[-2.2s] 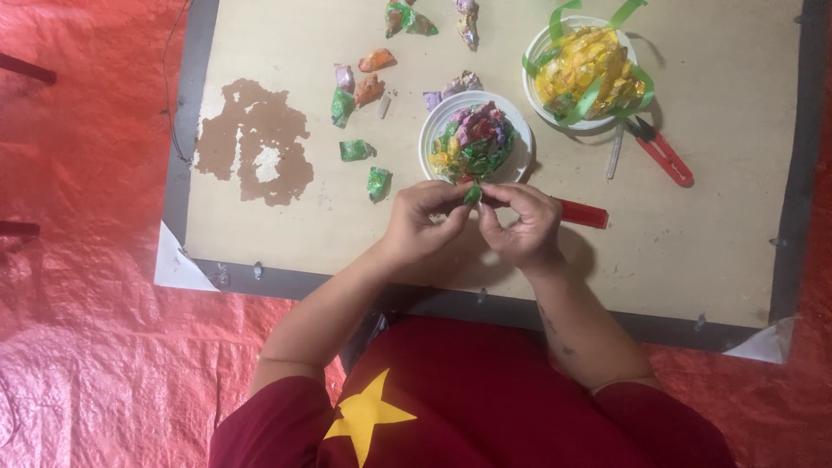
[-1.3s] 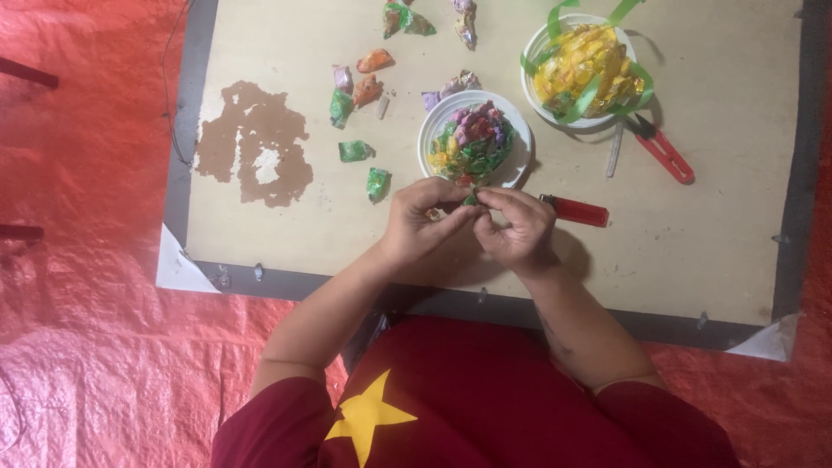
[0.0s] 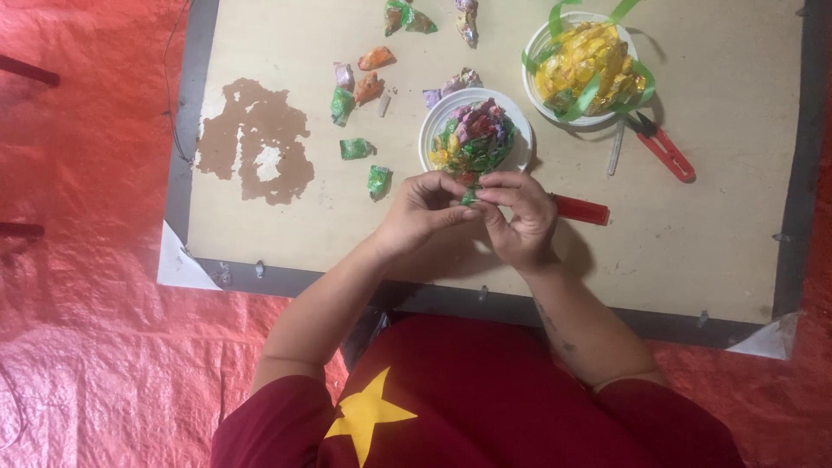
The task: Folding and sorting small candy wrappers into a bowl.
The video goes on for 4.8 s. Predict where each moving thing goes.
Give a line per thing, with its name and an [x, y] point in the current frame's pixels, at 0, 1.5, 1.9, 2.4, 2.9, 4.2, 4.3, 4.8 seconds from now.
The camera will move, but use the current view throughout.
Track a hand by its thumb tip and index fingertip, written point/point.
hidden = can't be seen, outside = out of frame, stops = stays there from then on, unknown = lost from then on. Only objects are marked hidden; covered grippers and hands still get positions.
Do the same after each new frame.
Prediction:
green wrapped candy: [469, 196] [423, 150] [447, 172] [459, 194] stops
left hand: [483, 215]/[477, 193] [415, 159]/[422, 133] [436, 175]/[439, 146] [454, 187]/[461, 172] [460, 199]/[466, 178] [460, 205]/[458, 186] [458, 206]/[457, 187] [465, 199]/[467, 183]
right hand: [474, 200]/[475, 194] [435, 244]/[417, 241] [466, 205]/[465, 198] [474, 203]/[471, 188] [480, 197]/[478, 188] [488, 194]/[474, 195] [490, 190]/[475, 192] [481, 189]/[471, 183]

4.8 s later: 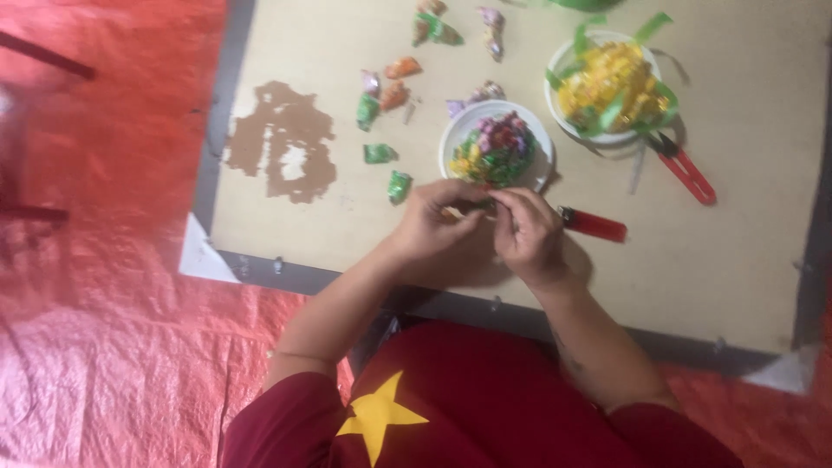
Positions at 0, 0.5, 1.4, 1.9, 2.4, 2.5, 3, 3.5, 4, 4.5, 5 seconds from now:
green wrapped candy: [484, 204] [490, 200] [489, 202] [489, 204] [486, 203] [487, 206] [477, 187] [477, 196] [474, 183] [465, 184] [480, 178]
left hand: [484, 209]/[487, 194] [486, 211]/[486, 195] [498, 224]/[500, 213] [487, 209]/[487, 203] [492, 211]/[488, 196] [490, 213]/[488, 198] [466, 196]/[465, 177] [468, 203]/[476, 186] [462, 190]/[471, 174] [456, 187]/[462, 178] [465, 188]/[476, 169]
right hand: [501, 201]/[491, 194] [509, 203]/[503, 193] [506, 210]/[508, 201] [511, 210]/[504, 201] [499, 207]/[499, 205] [500, 212]/[499, 212] [536, 211]/[512, 223] [482, 217]/[493, 202] [491, 300]/[497, 293] [520, 289]/[529, 280] [517, 289]/[521, 280]

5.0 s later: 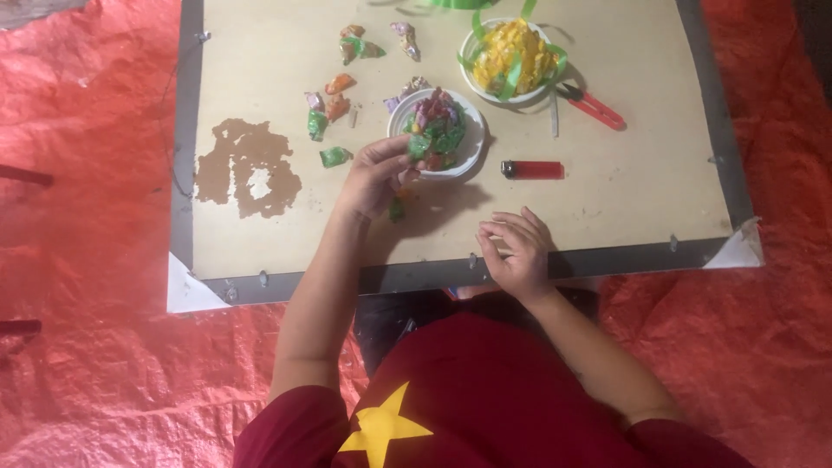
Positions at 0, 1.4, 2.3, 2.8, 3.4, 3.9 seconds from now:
right hand: [480, 238]/[481, 228] [467, 209]/[469, 208] [422, 147]/[416, 144] [423, 152]/[433, 158] [426, 153]/[421, 151] [426, 149]/[431, 155]

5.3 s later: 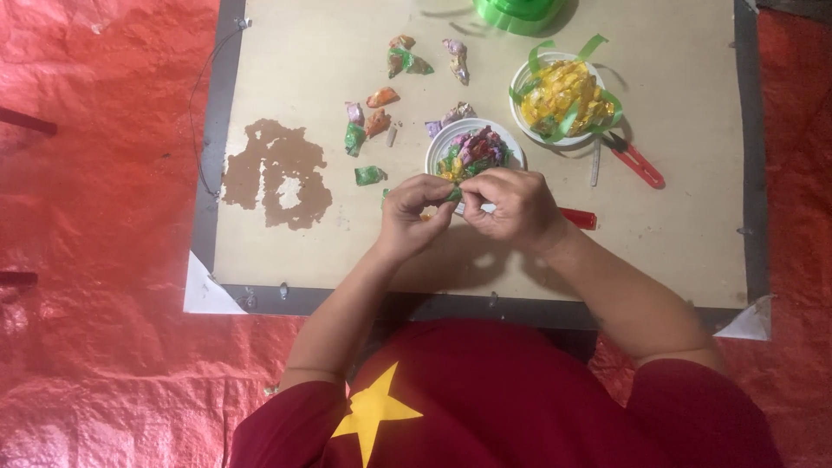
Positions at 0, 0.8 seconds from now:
right hand: [467, 192]/[461, 193] [509, 157]/[501, 150]

